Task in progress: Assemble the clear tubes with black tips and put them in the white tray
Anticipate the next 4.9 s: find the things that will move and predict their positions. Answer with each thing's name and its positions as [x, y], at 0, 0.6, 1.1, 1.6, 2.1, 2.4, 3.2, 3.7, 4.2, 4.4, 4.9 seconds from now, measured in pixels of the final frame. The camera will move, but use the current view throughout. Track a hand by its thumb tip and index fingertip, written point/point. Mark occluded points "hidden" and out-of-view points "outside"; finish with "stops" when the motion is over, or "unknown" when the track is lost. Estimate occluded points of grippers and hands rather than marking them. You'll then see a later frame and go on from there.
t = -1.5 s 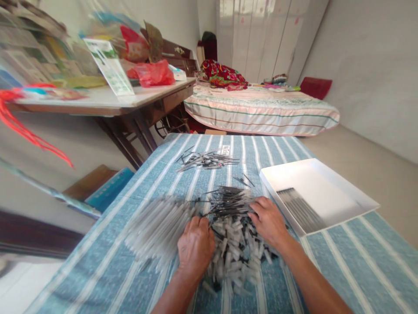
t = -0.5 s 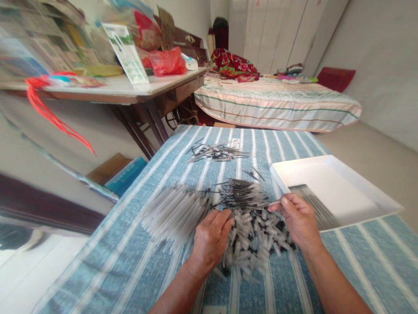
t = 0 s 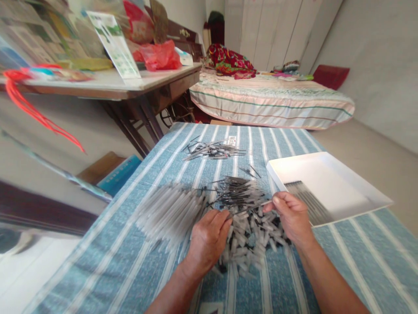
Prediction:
clear pen tube: hidden [236, 220] [228, 214] [232, 216] [234, 217] [237, 221] [239, 228] stops
thin pen refill: [266, 202] [248, 214] hidden hidden hidden hidden hidden hidden hidden hidden hidden
left hand: [230, 221]/[232, 218] [235, 227]/[238, 224] [229, 221]/[230, 215] [231, 222]/[233, 218] [233, 224]/[236, 222] [235, 227]/[239, 225] [239, 233]/[244, 232] [240, 234]/[243, 239] stops
right hand: [274, 199]/[272, 202] [254, 214]/[253, 220] [271, 223]/[272, 231] [257, 219]/[256, 220] [255, 217]/[252, 220] [251, 226]/[251, 225] [250, 227]/[246, 228] [248, 229]/[244, 231] [247, 232]/[244, 230] [246, 232]/[244, 232] [246, 227]/[249, 235]

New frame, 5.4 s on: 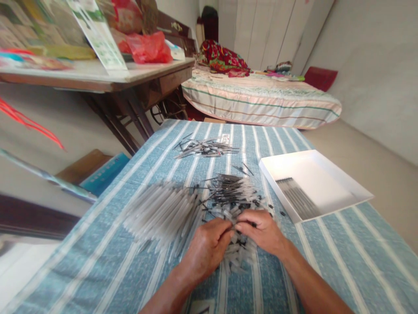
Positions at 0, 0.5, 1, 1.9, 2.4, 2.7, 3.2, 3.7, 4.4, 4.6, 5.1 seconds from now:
clear pen tube: [233, 227] [233, 227] [233, 227] [234, 227] [233, 223] [233, 225] [233, 225] [220, 217] [215, 211] [210, 208] [202, 209]
left hand: [231, 232]/[235, 238] [232, 233]/[235, 238] [231, 232]/[236, 235] [232, 232]/[236, 235] [231, 231]/[235, 234] [231, 234]/[234, 234] [231, 234]/[232, 237] [223, 220]/[220, 225] [218, 216]/[217, 216] [216, 213]/[213, 214] [203, 205]/[201, 203]
right hand: [236, 225]/[242, 233] [236, 225]/[242, 233] [237, 225]/[243, 235] [238, 223]/[244, 235] [241, 218]/[248, 233] [241, 219]/[247, 234] [243, 216]/[248, 230] [245, 220]/[246, 226] [230, 217]/[233, 219] [230, 218]/[232, 221] [235, 221]/[234, 221]

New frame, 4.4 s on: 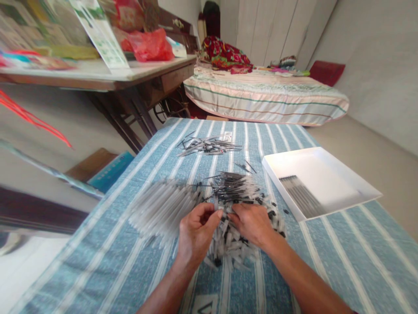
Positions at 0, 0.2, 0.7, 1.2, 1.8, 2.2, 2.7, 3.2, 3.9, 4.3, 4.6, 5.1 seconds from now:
clear pen tube: [217, 208] [211, 205] [203, 206] [206, 209] [208, 209] [208, 211] [212, 214] [215, 211] [313, 176] [315, 187] [311, 190] [311, 193]
left hand: [221, 213]/[219, 213] [218, 210]/[216, 211] [205, 202]/[203, 200] [203, 201]/[200, 200] [207, 205]/[203, 204] [212, 207]/[209, 209] [216, 207]/[214, 216] [219, 207]/[217, 216] [230, 217]/[228, 213] [232, 221]/[231, 216] [229, 219]/[227, 215] [221, 216]/[222, 212]
right hand: [232, 214]/[235, 216] [233, 215]/[235, 218] [237, 218]/[236, 218] [241, 222]/[243, 220] [242, 218]/[249, 220] [236, 221]/[235, 219] [236, 223]/[235, 224] [236, 222]/[234, 223] [315, 186]/[312, 188] [317, 194]/[317, 199] [316, 193]/[319, 200] [314, 185]/[315, 189]

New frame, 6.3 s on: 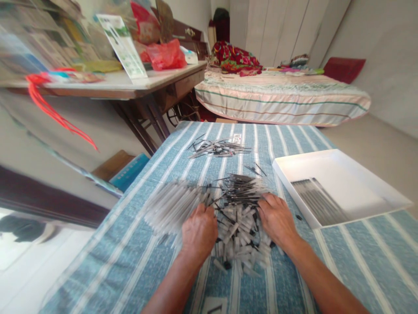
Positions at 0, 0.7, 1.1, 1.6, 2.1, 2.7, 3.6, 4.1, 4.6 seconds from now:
clear pen tube: hidden [213, 210] [219, 213] [223, 219] [234, 231] [238, 233] [236, 222] [242, 225] [244, 229]
thin pen refill: hidden [257, 206] [247, 211] [251, 212] [258, 216] [249, 229] hidden hidden hidden
left hand: [213, 218]/[211, 218] [215, 221]/[214, 224] [219, 218]/[219, 221] [225, 222]/[225, 225] [233, 234]/[235, 241] [237, 238]/[237, 243] [237, 226]/[235, 227] [243, 231]/[243, 233] [245, 232]/[244, 238]
right hand: [260, 208]/[258, 208] [264, 209]/[260, 210] [265, 213]/[260, 215] [268, 214]/[264, 215] [272, 214]/[267, 214] [258, 228]/[251, 222] [259, 214]/[253, 215] [257, 224]/[249, 223] [254, 228]/[246, 230]

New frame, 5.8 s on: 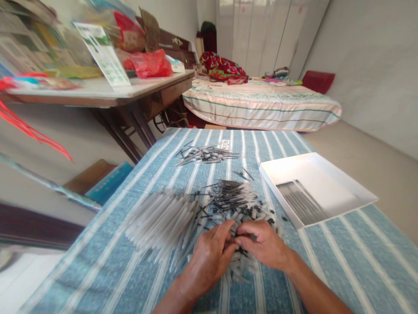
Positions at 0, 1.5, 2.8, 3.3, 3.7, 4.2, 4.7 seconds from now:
left hand: [231, 243]/[236, 226] [234, 240]/[233, 248] [231, 243]/[229, 247] [231, 243]/[229, 247] [231, 241]/[230, 245] stops
right hand: [237, 239]/[242, 248] [245, 225]/[251, 239] [243, 230]/[253, 241] stops

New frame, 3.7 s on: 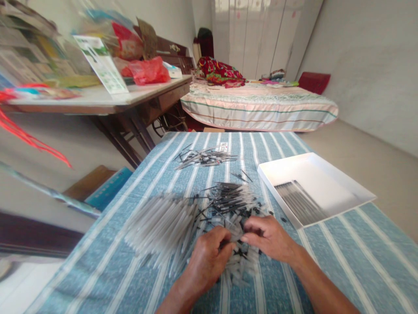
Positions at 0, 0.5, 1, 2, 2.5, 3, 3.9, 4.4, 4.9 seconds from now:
clear pen tube: [234, 240] [234, 239] [233, 237] [215, 220] [210, 217] [202, 218] [202, 220] [213, 224] [213, 228]
clear pen cap: hidden hidden hidden hidden hidden hidden [241, 239] [239, 238] [233, 234]
left hand: [231, 244]/[230, 248] [230, 244]/[229, 248] [229, 241]/[229, 245] [217, 225]/[215, 227] [215, 222]/[213, 223] [207, 218]/[205, 220] [203, 216]/[202, 219] [209, 220]/[207, 218] [216, 225]/[214, 225]
right hand: [242, 235]/[251, 242] [243, 235]/[252, 243] [243, 235]/[254, 243] [246, 234]/[247, 239] [242, 239]/[243, 241] [243, 235]/[244, 243] [242, 239]/[240, 245] [238, 237]/[238, 242] [237, 237]/[239, 239]

